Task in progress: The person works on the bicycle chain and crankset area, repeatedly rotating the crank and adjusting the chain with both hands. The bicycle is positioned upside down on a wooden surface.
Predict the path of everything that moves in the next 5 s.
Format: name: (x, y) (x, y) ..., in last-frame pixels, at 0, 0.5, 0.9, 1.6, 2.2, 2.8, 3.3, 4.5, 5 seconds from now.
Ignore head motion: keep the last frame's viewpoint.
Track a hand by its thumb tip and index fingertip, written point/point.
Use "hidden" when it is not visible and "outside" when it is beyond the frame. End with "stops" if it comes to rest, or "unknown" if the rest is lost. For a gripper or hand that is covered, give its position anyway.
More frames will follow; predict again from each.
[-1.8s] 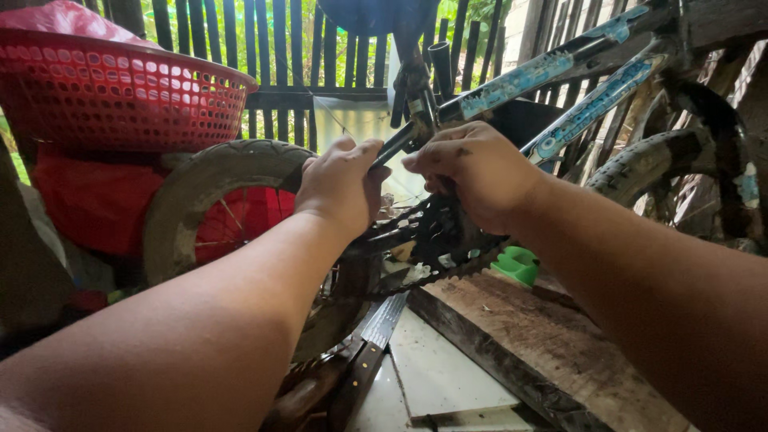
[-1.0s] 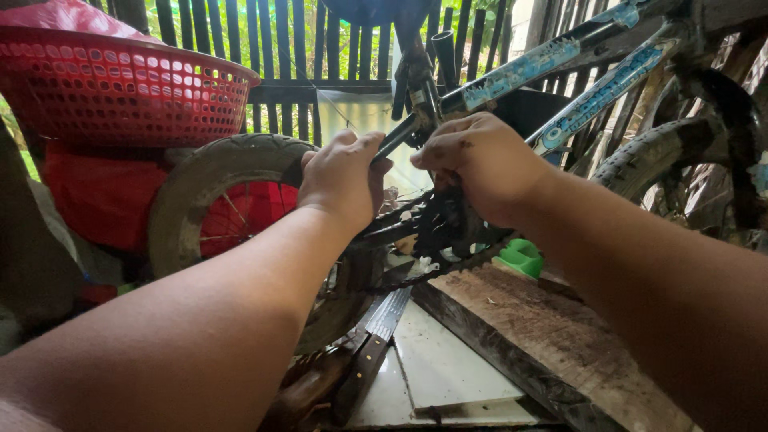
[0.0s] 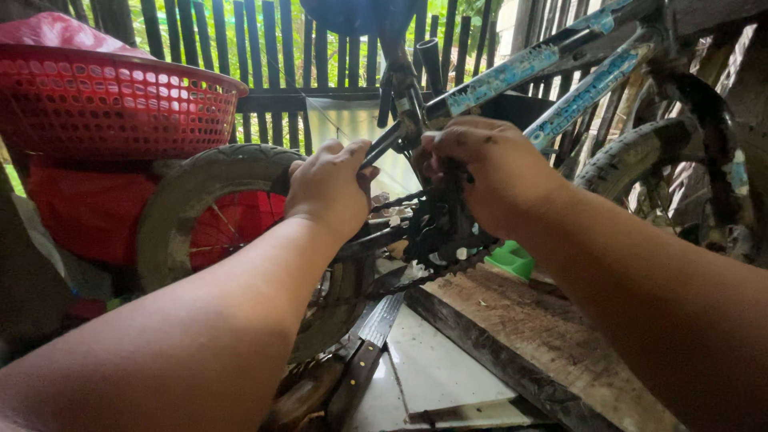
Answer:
dark bicycle chain: (410, 283) (398, 289) (401, 285) (400, 281) (399, 283) (381, 285) (384, 297) (373, 307) (384, 294)
left hand: (367, 170)/(368, 147) (372, 173)/(363, 147) (373, 174)/(365, 149) (372, 170)/(366, 147) (375, 171)/(367, 147) (222, 244)/(224, 239) (235, 250)/(226, 245) (213, 272)/(205, 269) (325, 220)/(314, 201)
right hand: (444, 166)/(420, 157) (505, 223)/(502, 242) (470, 255)/(476, 275) (473, 257)/(472, 265) (478, 263)/(477, 267) (477, 255)/(474, 282) (471, 249)/(477, 277) (470, 246)/(484, 261) (488, 246)/(485, 256)

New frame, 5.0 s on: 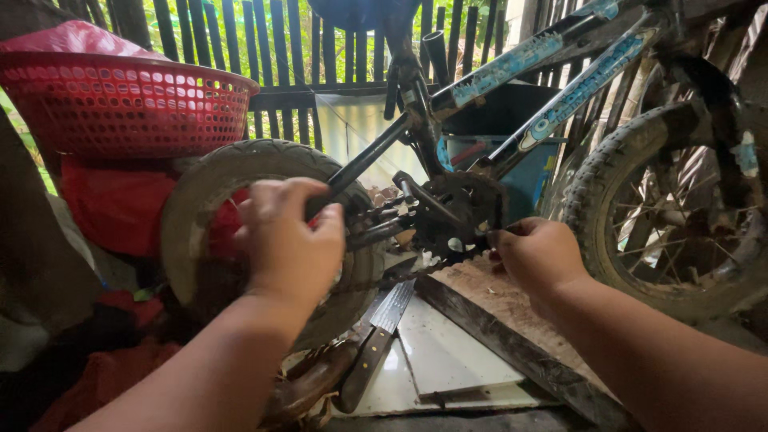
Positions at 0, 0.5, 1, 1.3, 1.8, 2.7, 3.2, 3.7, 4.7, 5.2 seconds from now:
dark bicycle chain: (391, 281) (417, 281) (416, 277) (413, 276) (409, 270) (413, 273) (406, 265) (410, 273) (407, 263) (410, 271)
left hand: (332, 210)/(320, 191) (436, 209)/(439, 172) (435, 214)/(428, 174) (434, 204)/(421, 184) (421, 200)/(413, 191) (425, 195)/(416, 186) (420, 195)/(412, 178) (427, 186)/(421, 165) (425, 190)/(416, 177) (423, 191)/(414, 180)
right hand: (492, 232)/(490, 243) (487, 229)/(502, 228) (487, 213)/(503, 216) (494, 216)/(502, 215) (498, 207)/(500, 203) (494, 220)/(501, 217) (502, 218)/(507, 215) (496, 224)/(502, 226) (506, 214)/(508, 215) (502, 220)/(501, 217)

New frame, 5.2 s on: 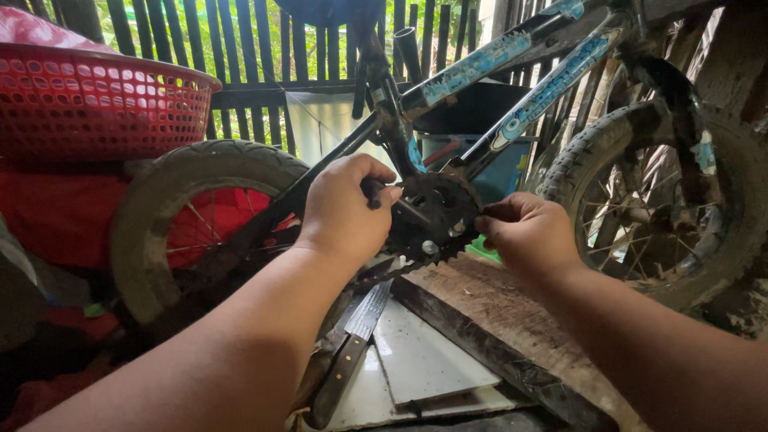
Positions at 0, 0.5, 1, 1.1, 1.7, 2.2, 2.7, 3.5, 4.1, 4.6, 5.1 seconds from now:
right hand: (479, 221)/(477, 217) (468, 231)/(479, 235) (474, 237)/(477, 240) (472, 237)/(474, 240) (465, 244)/(472, 254) (465, 247)/(462, 250) (468, 244)/(463, 248) (464, 246)/(462, 253) (464, 241)/(470, 242) stops

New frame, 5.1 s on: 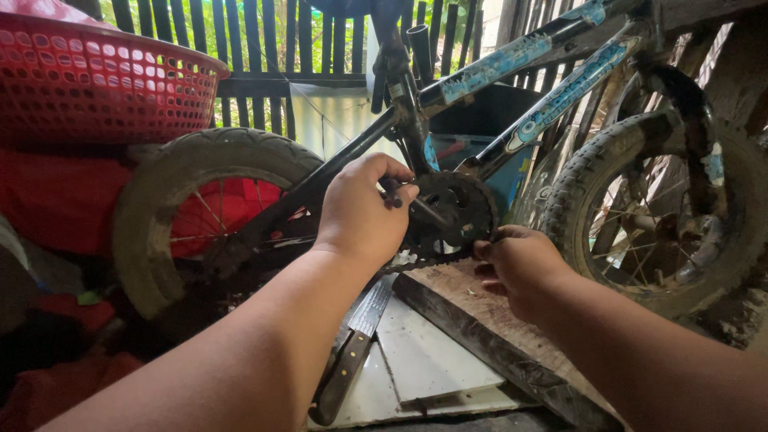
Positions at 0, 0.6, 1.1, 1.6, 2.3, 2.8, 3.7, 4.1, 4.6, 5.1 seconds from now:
dark bicycle chain: (401, 266) (399, 266) (394, 268) (397, 267) (444, 259) (350, 279) (353, 279) stops
left hand: (414, 190)/(404, 178) (411, 190)/(405, 183) (414, 179)/(410, 169) (415, 182)/(408, 167) (447, 259)/(436, 254) (427, 257)/(431, 268) (425, 273)/(425, 270) (428, 264)/(425, 271) (432, 255)/(435, 261) (434, 268)/(434, 259)
right hand: (475, 243)/(473, 245) (476, 241)/(469, 242) (469, 246)/(463, 245) (470, 248)/(466, 250) (468, 248)/(466, 253) (468, 246)/(463, 249) (454, 254)/(450, 256) (453, 254)/(452, 256) (452, 247)/(456, 263) (454, 253)/(450, 255)

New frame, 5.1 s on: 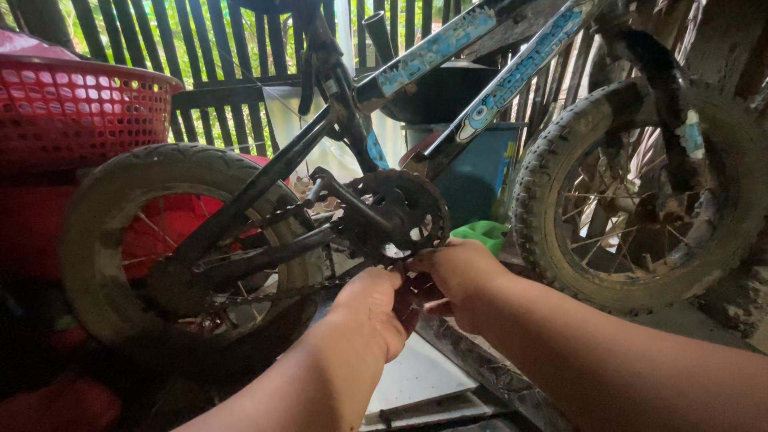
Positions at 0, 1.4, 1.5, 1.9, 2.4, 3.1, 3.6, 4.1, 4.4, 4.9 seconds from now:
dark bicycle chain: (312, 288) (310, 289) (311, 289) (310, 291) (319, 289) (336, 293) (330, 290) (339, 290) (333, 287) (333, 285)
left hand: (398, 273)/(400, 263) (398, 278)/(404, 268) (395, 281)/(400, 269) (397, 276)/(401, 269) (397, 278)/(397, 302) (299, 230)/(298, 242) (307, 164)/(309, 181) (340, 178)/(329, 161) (324, 189)/(326, 171) (317, 205)/(318, 190)
right hand: (411, 257)/(408, 259) (404, 262)/(401, 265) (403, 263)/(397, 266) (405, 261)/(406, 269) (428, 254)/(431, 254) (441, 205)/(437, 195) (417, 204)/(433, 162) (416, 160)/(424, 155) (416, 148)/(417, 150) (421, 151)/(417, 152)

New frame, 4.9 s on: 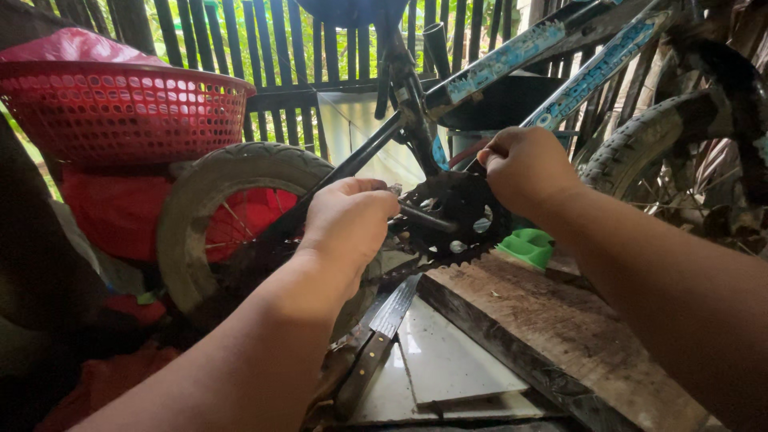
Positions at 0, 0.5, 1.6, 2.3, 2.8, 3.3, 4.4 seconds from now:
dark bicycle chain: (396, 277) (399, 276) (394, 279) (412, 260) (388, 214) (383, 215) (376, 219)
left hand: (396, 201)/(392, 188) (404, 192)/(413, 183) (398, 212)/(388, 203) (398, 252)/(395, 233) (401, 263)/(398, 240) (400, 265)/(395, 245) (409, 275)/(401, 261)
right hand: (487, 156)/(482, 157) (481, 159)/(483, 162) (484, 163)/(486, 167) (486, 161)/(484, 164) (483, 160)/(486, 161) (476, 175)/(489, 176) (468, 217)/(496, 215)

